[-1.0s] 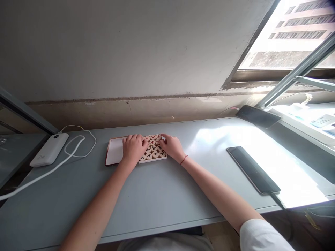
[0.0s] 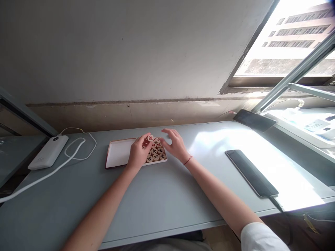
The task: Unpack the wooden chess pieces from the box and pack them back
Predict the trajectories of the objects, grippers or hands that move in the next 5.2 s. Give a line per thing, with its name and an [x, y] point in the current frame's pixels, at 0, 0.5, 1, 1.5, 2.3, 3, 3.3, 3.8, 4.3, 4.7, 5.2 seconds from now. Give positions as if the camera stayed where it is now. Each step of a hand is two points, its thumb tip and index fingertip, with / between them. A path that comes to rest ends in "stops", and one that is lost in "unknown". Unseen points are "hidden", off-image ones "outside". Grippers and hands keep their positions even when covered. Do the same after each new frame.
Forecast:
round wooden chess piece: [150, 138] [171, 134] [171, 133] [171, 127] stops
round wooden chess piece: hidden hidden hidden hidden hidden [159, 138] [161, 134] [176, 129] [176, 130] hidden hidden
round wooden chess piece: hidden hidden hidden hidden hidden [152, 135] [151, 133] [144, 133] [153, 140] [177, 128] [175, 128]
left hand: [151, 141]/[151, 133] [148, 141]/[151, 135] [136, 140]/[136, 136] [137, 141]/[141, 140] [143, 138]/[143, 144] [152, 134]/[152, 135] [152, 132]/[151, 133] [146, 137]/[144, 131] [150, 142]/[151, 135] [147, 142]/[150, 138] [147, 141]/[150, 139]
right hand: [162, 138]/[161, 132] [173, 131]/[172, 128] [172, 136]/[170, 134] [171, 131]/[172, 129] [170, 130]/[170, 129] [156, 139]/[154, 135] [162, 134]/[160, 130] [171, 129]/[171, 129] [157, 135]/[156, 132] [178, 131]/[176, 129] [176, 131]/[175, 128]

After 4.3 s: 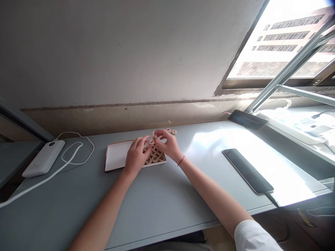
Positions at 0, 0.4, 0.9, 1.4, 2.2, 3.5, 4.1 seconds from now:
round wooden chess piece: [152, 142] [175, 130] stops
round wooden chess piece: hidden hidden hidden hidden [155, 137] [179, 131] [176, 130]
left hand: [149, 144]/[150, 137] [146, 145]/[149, 140] [146, 144]/[149, 142] [151, 142]/[149, 148] [154, 136]/[152, 137] [150, 142]/[152, 137] [151, 142]/[152, 145]
right hand: [156, 137]/[155, 135] [176, 133]/[174, 131] [174, 133]/[173, 131] [160, 137]/[158, 136] [159, 139]/[156, 135] [179, 133]/[179, 132] [175, 130]/[173, 128]

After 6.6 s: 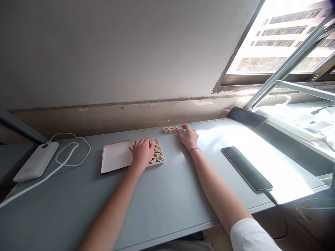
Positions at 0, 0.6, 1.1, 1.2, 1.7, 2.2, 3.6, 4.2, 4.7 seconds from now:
round wooden chess piece: hidden [161, 133] [181, 129] stops
round wooden chess piece: hidden hidden hidden hidden hidden hidden [149, 142] [167, 136] [167, 135]
left hand: [151, 142]/[153, 146] [153, 138]/[153, 134] [148, 138]/[150, 134] [148, 138]/[151, 135] [140, 140]/[143, 139] [137, 149]/[138, 152] [147, 147]/[149, 140] [144, 147]/[147, 144] [141, 145]/[145, 145]
right hand: [181, 131]/[181, 128] [164, 134]/[162, 132] [185, 133]/[180, 129] [183, 133]/[179, 129] [180, 129]/[178, 125] [154, 140]/[160, 149] [149, 146]/[150, 141] [169, 139]/[167, 137] [168, 139]/[166, 136]

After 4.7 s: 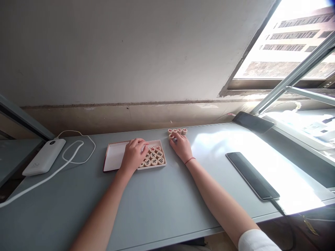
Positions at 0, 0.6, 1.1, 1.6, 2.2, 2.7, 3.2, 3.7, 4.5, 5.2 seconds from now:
round wooden chess piece: hidden hidden [158, 146] [173, 139] [177, 139] [177, 138] stops
round wooden chess piece: hidden hidden hidden hidden hidden hidden hidden hidden [160, 149] [183, 135]
left hand: [146, 145]/[149, 145] [146, 149]/[146, 152] [157, 147]/[156, 145] [152, 146]/[152, 140] [152, 148]/[152, 144] [153, 149]/[155, 150] [153, 150]/[157, 148] [152, 149]/[154, 149] [154, 149]/[158, 147] [154, 144]/[153, 141]
right hand: [172, 140]/[170, 137] [159, 144]/[157, 145] [158, 148]/[157, 143] [171, 138]/[172, 139] [180, 139]/[179, 136] [178, 140]/[177, 136] [168, 143]/[165, 140] [162, 150]/[158, 150] [163, 150]/[161, 150] [183, 134]/[183, 134]

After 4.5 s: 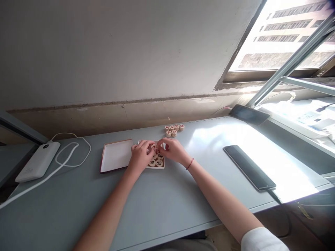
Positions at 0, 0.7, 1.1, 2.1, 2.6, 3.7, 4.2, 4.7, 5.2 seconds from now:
round wooden chess piece: [158, 146] [179, 131] [179, 134] hidden hidden hidden hidden hidden hidden
round wooden chess piece: hidden [150, 142] [155, 144] [180, 131] stops
round wooden chess piece: hidden hidden hidden hidden hidden hidden [160, 148] [186, 134] [185, 135]
left hand: [152, 147]/[155, 145] [151, 142]/[150, 139] [156, 148]/[157, 142] [136, 148]/[140, 142] [137, 148]/[140, 147] [155, 150]/[156, 153] [157, 150]/[159, 153] [163, 152]/[162, 152] [157, 144]/[159, 144]
right hand: [161, 148]/[158, 147] [180, 130]/[180, 130] [160, 142]/[160, 139] [182, 136]/[180, 132] [181, 135]/[179, 131] [160, 147]/[159, 149] [159, 149]/[159, 149] [188, 131]/[187, 135] [160, 146]/[158, 145]

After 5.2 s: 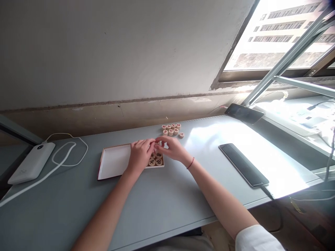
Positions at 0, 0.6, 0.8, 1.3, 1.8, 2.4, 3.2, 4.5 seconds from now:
round wooden chess piece: [156, 143] [183, 133] [183, 132] [182, 132] stops
left hand: [153, 144]/[156, 143] [133, 145]/[133, 140] [136, 146]/[136, 142] [134, 148]/[139, 148] [134, 148]/[139, 149] [137, 150]/[141, 154] [142, 146]/[142, 148] [154, 150]/[153, 142]
right hand: [156, 146]/[154, 145] [184, 132]/[185, 133] [183, 131]/[183, 132] [182, 134]/[181, 132] [182, 134]/[181, 131] [159, 141]/[157, 143] [157, 141]/[156, 140] [163, 140]/[164, 136]

